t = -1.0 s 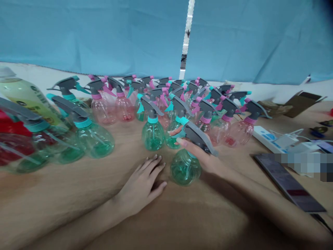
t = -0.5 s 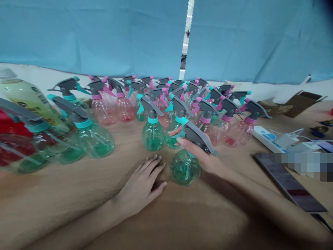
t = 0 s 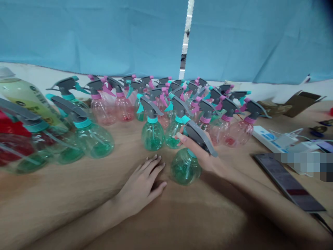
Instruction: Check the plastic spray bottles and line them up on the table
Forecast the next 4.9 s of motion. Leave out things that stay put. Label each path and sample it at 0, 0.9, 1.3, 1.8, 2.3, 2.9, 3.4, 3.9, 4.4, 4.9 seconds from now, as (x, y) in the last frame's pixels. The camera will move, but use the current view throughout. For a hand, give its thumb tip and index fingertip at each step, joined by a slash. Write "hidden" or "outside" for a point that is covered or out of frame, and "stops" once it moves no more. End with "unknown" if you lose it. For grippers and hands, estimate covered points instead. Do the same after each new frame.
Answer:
green spray bottle with grey and teal trigger: (186, 160) (187, 161) (187, 162) (186, 163) (159, 167) (120, 168) (117, 144) (121, 133) stops
green spray bottle with grey and teal trigger: (153, 130) (153, 130) (153, 130) (153, 130) (153, 130) (153, 130) (153, 130) (150, 132) (150, 135) (155, 160)
left hand: (165, 183)/(165, 164) (164, 183)/(164, 164) (165, 183)/(165, 164) (163, 181)/(164, 163) (159, 184)/(153, 159) (134, 176)/(122, 152) (126, 153)/(111, 135) (129, 142)/(111, 126) (125, 152)/(110, 131) (153, 190)/(140, 156)
right hand: (179, 138)/(179, 142) (178, 140)/(176, 134) (179, 139)/(176, 132) (178, 138)/(174, 129) (147, 144)/(145, 134) (84, 153)/(98, 142) (134, 107)/(136, 97) (142, 108)/(146, 99) (142, 111)/(144, 103) (141, 141)/(144, 127)

